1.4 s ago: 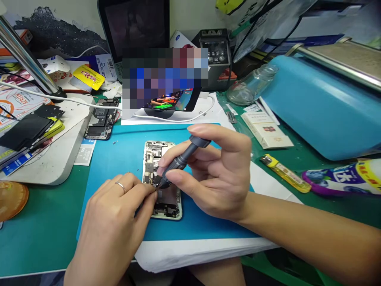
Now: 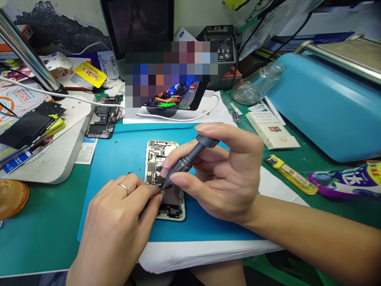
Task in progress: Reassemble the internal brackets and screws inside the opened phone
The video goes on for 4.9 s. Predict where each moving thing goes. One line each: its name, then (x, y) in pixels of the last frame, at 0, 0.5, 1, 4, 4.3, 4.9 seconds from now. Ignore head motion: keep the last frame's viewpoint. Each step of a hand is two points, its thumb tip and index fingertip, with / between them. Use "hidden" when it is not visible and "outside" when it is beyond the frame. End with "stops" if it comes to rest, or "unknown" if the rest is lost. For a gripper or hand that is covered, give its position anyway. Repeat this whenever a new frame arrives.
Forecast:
dark grey precision screwdriver: (188, 160) (184, 167) (166, 191) (163, 203) stops
left hand: (155, 194)/(158, 199) (145, 190)/(145, 186) (141, 190)/(141, 196) (142, 190)/(144, 196) (134, 191)/(141, 196) (136, 191)/(142, 195)
right hand: (171, 179)/(201, 136) (171, 184)/(190, 144) (162, 205)/(151, 174) (163, 217)/(157, 222) (160, 215)/(149, 216) (163, 218)/(148, 219)

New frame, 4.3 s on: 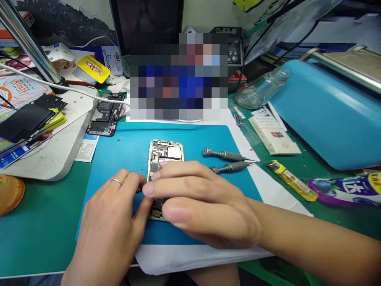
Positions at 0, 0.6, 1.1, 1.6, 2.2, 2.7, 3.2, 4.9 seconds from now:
dark grey precision screwdriver: (170, 207) (169, 208) (169, 209) hidden hidden (196, 170) (193, 174) (219, 162)
left hand: (136, 191)/(143, 197) (138, 191)/(144, 196) (139, 192)/(144, 191) (138, 194)/(144, 186) (134, 182)/(139, 176) (152, 190)/(145, 189) (151, 189)/(145, 198) unknown
right hand: (168, 219)/(157, 220) (172, 222)/(155, 223) (178, 226)/(160, 221) (176, 222)/(162, 228) (171, 221)/(159, 229) unknown

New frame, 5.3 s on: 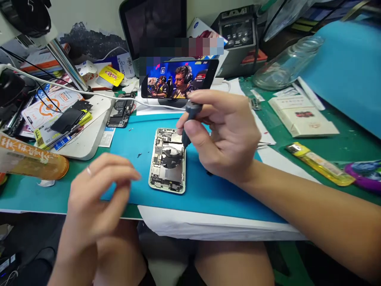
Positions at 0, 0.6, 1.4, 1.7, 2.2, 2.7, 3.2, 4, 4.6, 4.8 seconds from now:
dark grey precision screwdriver: (189, 123) (195, 120) (181, 121) (174, 128) (182, 122) (179, 124) (191, 128) stops
right hand: (186, 131)/(190, 101) (190, 132)/(185, 110) (180, 132)/(164, 121) (181, 134)/(163, 126) (183, 122)/(177, 119) (181, 123)/(176, 122) (164, 154)/(164, 153) (161, 170)/(169, 177) (162, 174)/(167, 179) (163, 176)/(169, 182)

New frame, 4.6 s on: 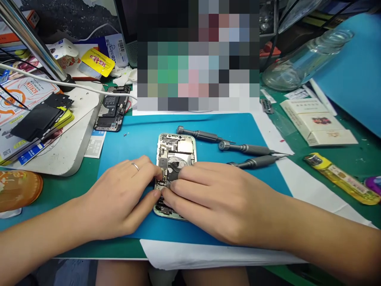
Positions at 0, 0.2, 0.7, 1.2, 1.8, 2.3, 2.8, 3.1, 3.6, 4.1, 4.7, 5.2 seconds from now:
right hand: (172, 201)/(176, 204) (174, 204)/(178, 206) (176, 192)/(182, 197) (165, 198)/(169, 194) (166, 196)/(167, 191) (166, 195)/(168, 190) (168, 196)/(168, 190) (169, 190)/(171, 192) (170, 198)/(177, 203) (173, 199)/(178, 206) (172, 195)/(178, 201) (167, 195)/(170, 195)

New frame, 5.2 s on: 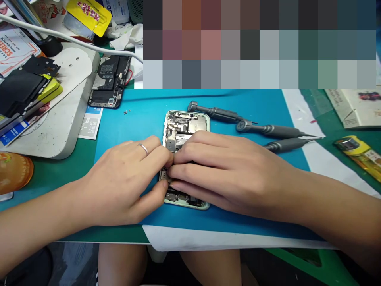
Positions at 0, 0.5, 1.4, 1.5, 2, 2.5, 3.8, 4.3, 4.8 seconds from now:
right hand: (173, 180)/(175, 180) (172, 180)/(174, 180) (173, 179)/(179, 183) (174, 179)/(180, 182) (172, 180)/(177, 181) (175, 177)/(181, 182) (175, 178)/(178, 181) (175, 177)/(175, 178) (219, 99)/(209, 109)

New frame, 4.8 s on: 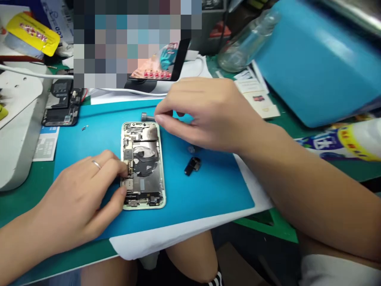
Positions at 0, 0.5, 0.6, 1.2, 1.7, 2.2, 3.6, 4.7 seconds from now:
dark grey precision screwdriver: (160, 118) (160, 118) (160, 118) (161, 118) (161, 114) (162, 105) (183, 107) hidden
left hand: (124, 186)/(126, 182) (125, 183)/(124, 181) (125, 183)/(124, 181) (121, 185)/(123, 184) (121, 186)/(123, 186) (115, 184)/(123, 186) (121, 187)/(117, 180) (110, 195)/(117, 190)
right hand: (157, 117)/(156, 123) (166, 118)/(169, 116) (166, 119)/(168, 115) (165, 122)/(165, 121) (163, 119)/(161, 115) (167, 115)/(147, 90) (186, 109)/(172, 110) unknown

